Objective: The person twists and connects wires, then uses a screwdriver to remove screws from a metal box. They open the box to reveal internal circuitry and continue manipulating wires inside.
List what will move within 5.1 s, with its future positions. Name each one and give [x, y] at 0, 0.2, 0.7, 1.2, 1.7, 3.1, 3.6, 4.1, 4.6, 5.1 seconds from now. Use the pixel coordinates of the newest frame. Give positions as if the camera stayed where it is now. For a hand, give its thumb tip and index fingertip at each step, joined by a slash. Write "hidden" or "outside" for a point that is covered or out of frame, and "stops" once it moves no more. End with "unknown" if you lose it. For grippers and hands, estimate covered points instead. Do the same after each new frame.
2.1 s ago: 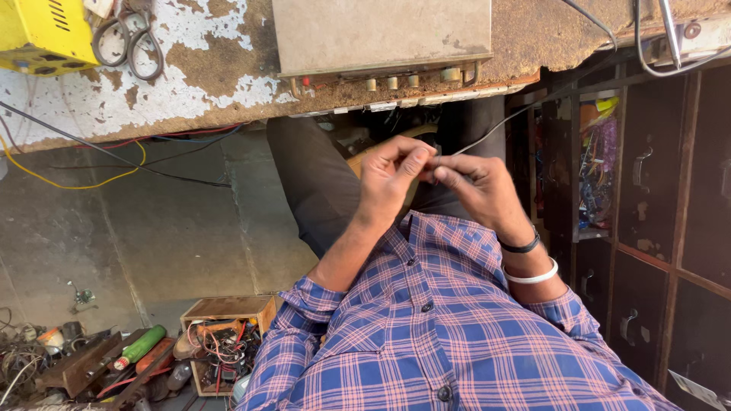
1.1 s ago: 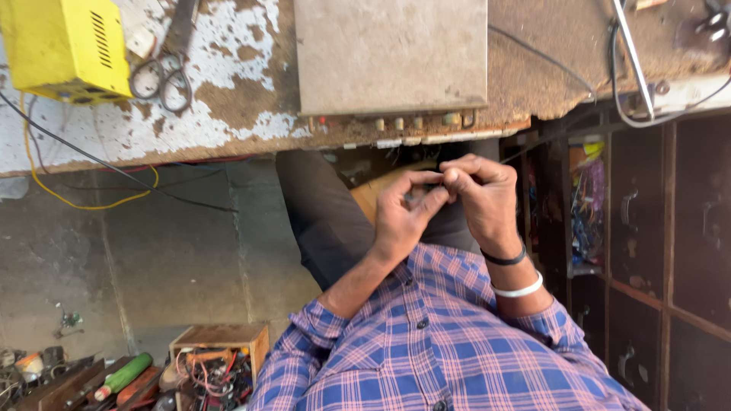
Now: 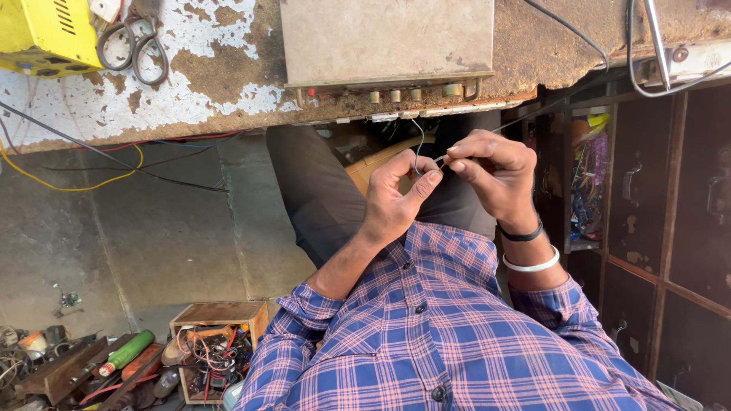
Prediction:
black power cord with stripped wire ends: [554, 103] [556, 106] [552, 105] [554, 100] [577, 102] [549, 109] stops
left hand: [439, 177]/[437, 178] [437, 176]/[435, 175] [436, 176]/[437, 176] [446, 177]/[452, 168] [453, 180]/[459, 175] [416, 147]/[422, 150] [425, 148]/[427, 143] [426, 144]/[427, 143] [425, 133]/[422, 144] [430, 122]/[427, 140]
right hand: [448, 162]/[450, 149] [464, 166]/[451, 132] [458, 157]/[453, 166] [473, 153]/[472, 163] [474, 151]/[470, 144] [441, 133]/[436, 141] [445, 127]/[440, 137] [444, 123]/[439, 133] [438, 126]/[437, 140] [436, 115]/[431, 115]

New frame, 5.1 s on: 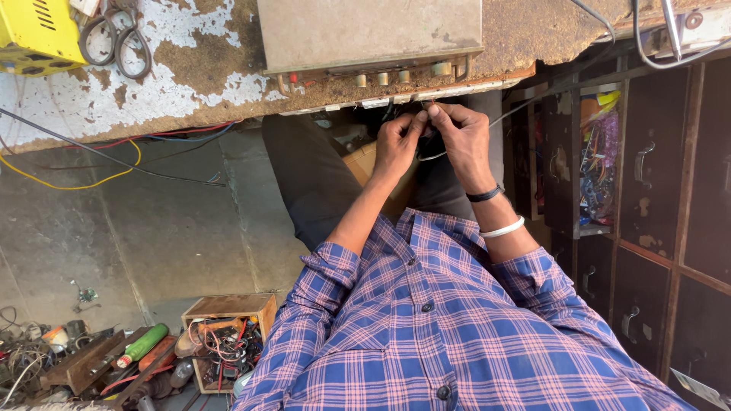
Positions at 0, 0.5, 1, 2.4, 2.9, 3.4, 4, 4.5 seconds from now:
left hand: [425, 114]/[423, 133] [424, 119]/[426, 127] [419, 114]/[419, 115] [416, 111]/[414, 118] [305, 114]/[280, 112] [295, 96]/[276, 109] [330, 100]/[313, 119] [314, 96]/[294, 105]

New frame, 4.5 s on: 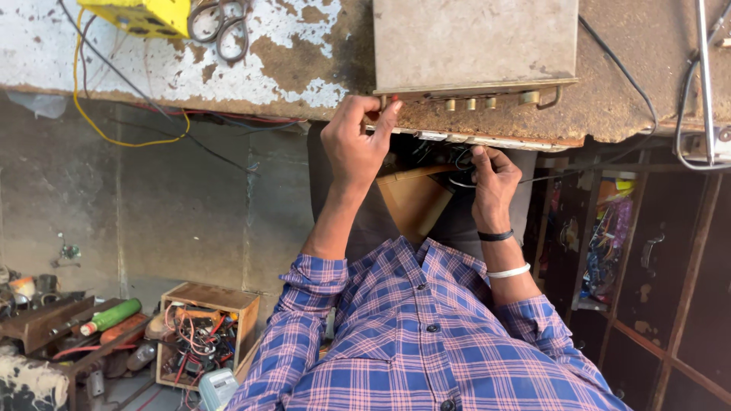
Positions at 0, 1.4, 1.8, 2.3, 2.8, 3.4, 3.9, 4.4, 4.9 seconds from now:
black power cord with stripped wire ends: [605, 162] [624, 162] [651, 150] [617, 159] [631, 154] [625, 151] [627, 151] [633, 150] [653, 146]
left hand: [398, 106]/[377, 109] [400, 108]/[386, 111] [397, 99]/[386, 103] [388, 96]/[375, 102] [392, 94]/[377, 102] [385, 95]/[373, 104] [387, 91]/[371, 103] [384, 95]/[372, 105] [391, 91]/[377, 100]

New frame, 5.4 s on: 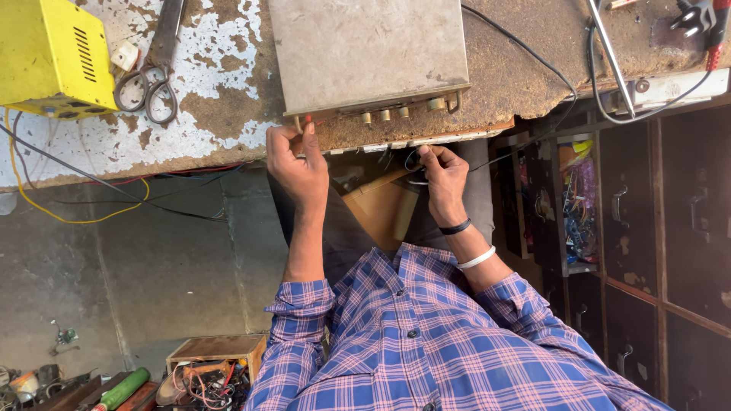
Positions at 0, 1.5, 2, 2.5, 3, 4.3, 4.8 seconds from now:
grey metal box with knobs: [369, 53] [267, 29] [268, 48] [289, 46] hidden [303, 41] [297, 38]
black power cord with stripped wire ends: [556, 128] [531, 83] stops
long screwdriver with blue handle: [612, 57] [612, 57] outside [545, 34] [524, 127] [519, 134] [513, 143]
left hand: [311, 123]/[302, 136] [355, 139]/[286, 79] [349, 125]/[299, 99] [359, 124]/[313, 100] unknown
right hand: [423, 149]/[419, 154] outside outside unknown

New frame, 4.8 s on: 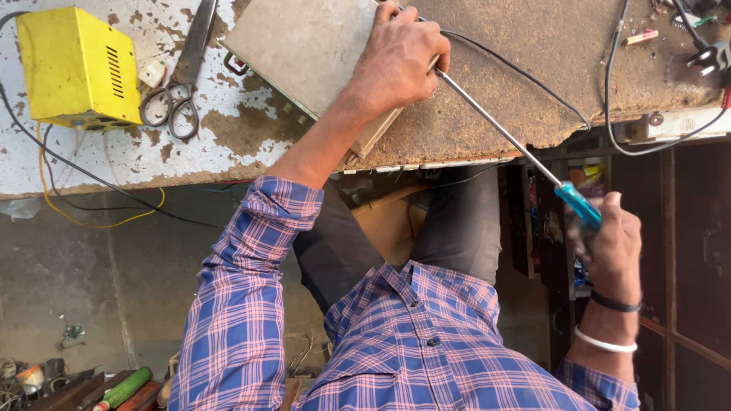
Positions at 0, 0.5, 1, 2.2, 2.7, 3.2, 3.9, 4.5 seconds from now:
grey metal box with knobs: [320, 55] [316, 52] [314, 48] [290, 34] [308, 45] [308, 45] [301, 73] [291, 69]
long screwdriver with blue handle: [528, 155] [530, 141] [528, 138] [525, 127] [574, 167] [518, 188] [504, 167] [499, 165]
left hand: [429, 69]/[438, 74] [426, 70]/[436, 68] [427, 56]/[431, 61] [427, 52]/[428, 52] [463, 54]/[462, 61] [481, 74]/[480, 29] [388, 116]/[408, 35] [389, 115]/[408, 38]
right hand: [606, 194]/[584, 202] [623, 189]/[594, 193] [617, 179]/[594, 183] [596, 173]/[591, 161] [639, 216]/[645, 204] [574, 235]/[574, 231] [571, 207]/[571, 205] [569, 204]/[570, 202]

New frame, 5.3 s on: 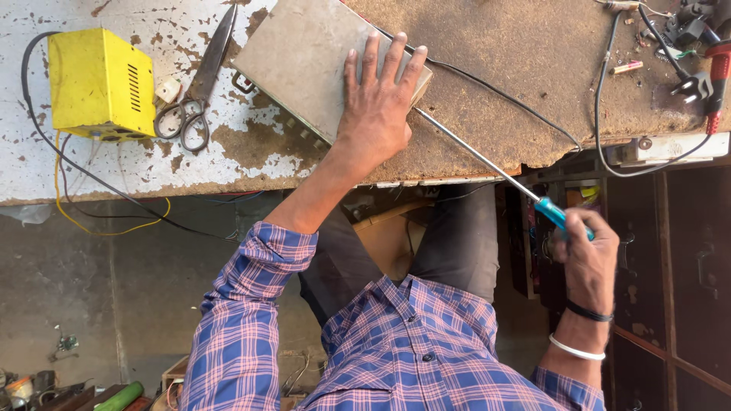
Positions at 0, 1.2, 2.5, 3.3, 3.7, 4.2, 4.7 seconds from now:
grey metal box with knobs: [320, 69] [328, 74] [296, 66] [312, 71] [325, 76] [328, 89] [331, 90]
long screwdriver with blue handle: [505, 175] [530, 175] [531, 192] [567, 205] [474, 191] [457, 199] [459, 199]
left hand: [396, 122]/[421, 45] [408, 113]/[412, 103] [408, 113]/[406, 99] [493, 123]/[487, 114] [365, 176]/[332, 124] [367, 159]/[327, 129] [365, 160]/[328, 131]
right hand: [570, 212]/[564, 216] [581, 203]/[574, 199] [601, 223]/[581, 224] [626, 257]/[603, 253] [547, 222]/[527, 221] [533, 229]/[515, 227] [534, 230]/[522, 226]

